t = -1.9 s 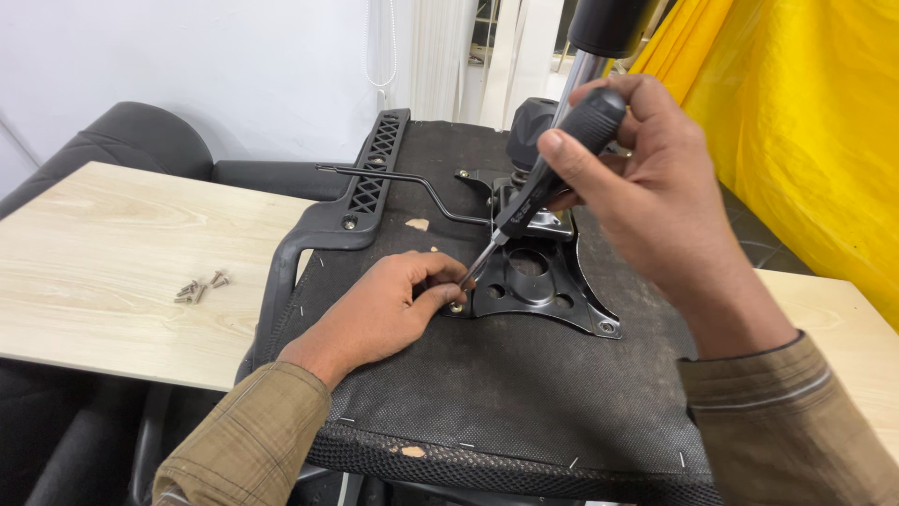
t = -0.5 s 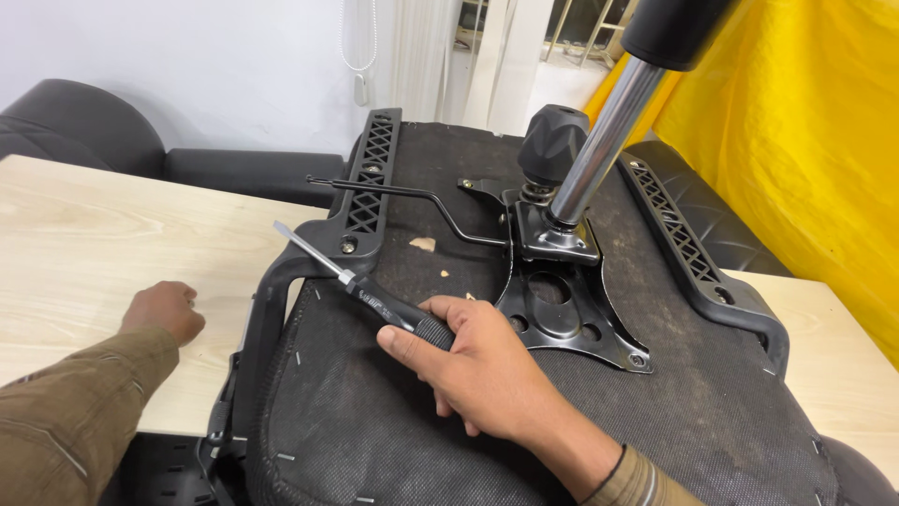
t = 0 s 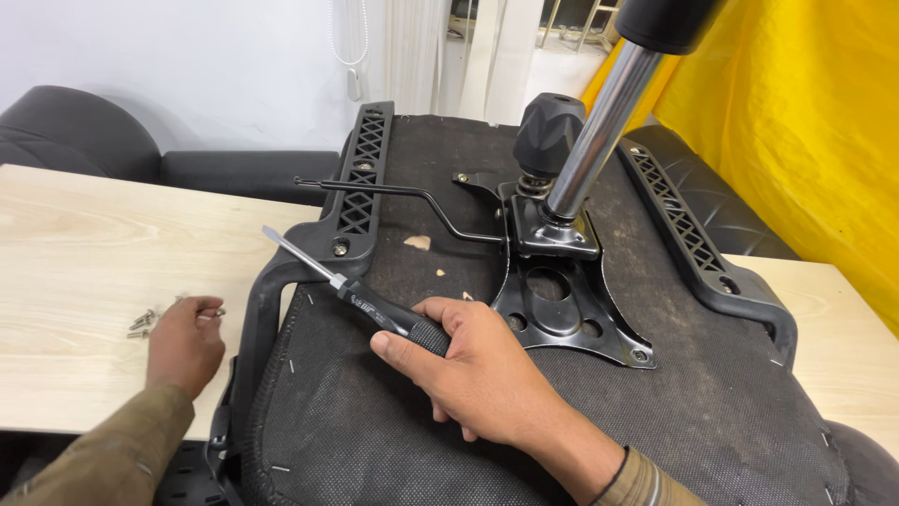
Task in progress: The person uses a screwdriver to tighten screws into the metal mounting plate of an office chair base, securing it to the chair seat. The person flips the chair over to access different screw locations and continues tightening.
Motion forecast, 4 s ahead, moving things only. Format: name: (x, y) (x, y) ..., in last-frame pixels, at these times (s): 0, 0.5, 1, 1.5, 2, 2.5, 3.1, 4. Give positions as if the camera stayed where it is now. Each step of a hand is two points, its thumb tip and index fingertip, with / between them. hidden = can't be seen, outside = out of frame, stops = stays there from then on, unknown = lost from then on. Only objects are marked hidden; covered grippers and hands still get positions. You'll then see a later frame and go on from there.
black-handled screwdriver: (360, 297) (429, 256) (707, 252) (791, 269) (771, 272) (869, 287) (896, 289) (835, 241)
small silver screw: (216, 312) (251, 235) (588, 282) (656, 335) (661, 343) (662, 333) (655, 340) (652, 340)
left hand: (214, 318)/(217, 304) (252, 244)/(251, 225) (579, 297)/(591, 274) (657, 335)/(656, 323) (659, 357)/(654, 349) (663, 342)/(652, 322) (653, 349)/(653, 332) (658, 352)/(652, 336)
right hand: (377, 342)/(394, 350) (450, 321)/(447, 328) (717, 312)/(700, 309) (787, 294)/(747, 304) (762, 296)/(731, 305) outside outside outside

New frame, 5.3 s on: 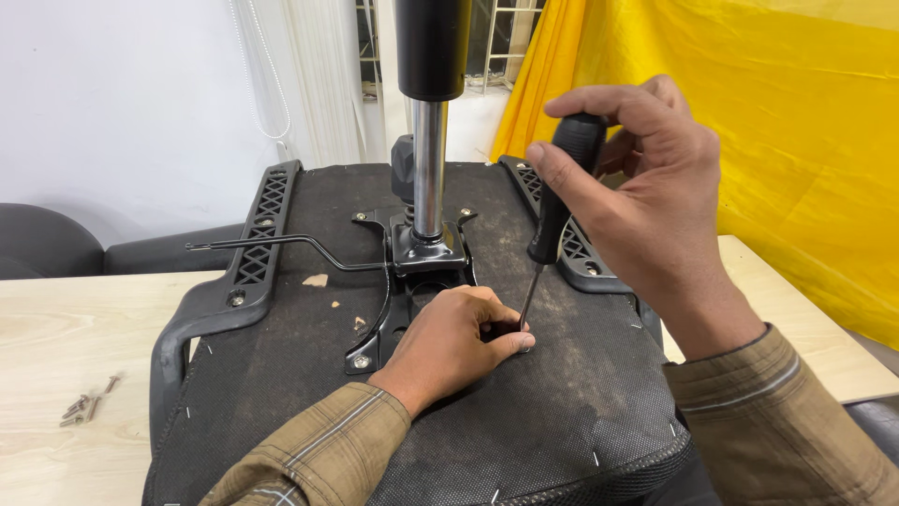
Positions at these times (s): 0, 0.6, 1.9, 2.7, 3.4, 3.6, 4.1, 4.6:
right hand: (537, 146)/(548, 105) (557, 158)/(551, 106) (555, 152)/(553, 112) (568, 165)/(565, 111) (582, 157)/(573, 115) (560, 153)/(560, 108) (563, 159)/(560, 113) (553, 154)/(559, 101)

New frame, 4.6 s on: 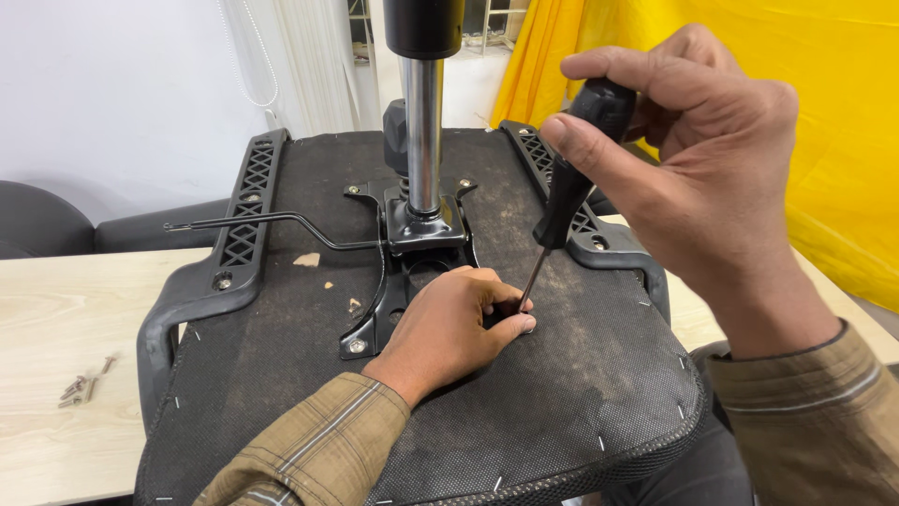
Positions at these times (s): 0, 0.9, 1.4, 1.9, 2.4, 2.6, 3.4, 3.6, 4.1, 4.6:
black-handled screwdriver: (565, 200) (560, 196) (559, 198) (553, 201) (558, 206) (549, 203) (542, 217) (553, 208) (544, 217) (546, 217)
right hand: (560, 123)/(567, 60) (584, 131)/(581, 77) (548, 124)/(556, 70) (560, 134)/(555, 84) (558, 134)/(549, 85) (561, 148)/(552, 89) (540, 159)/(533, 107) (560, 147)/(549, 96) (554, 164)/(541, 102) (551, 159)/(543, 107)

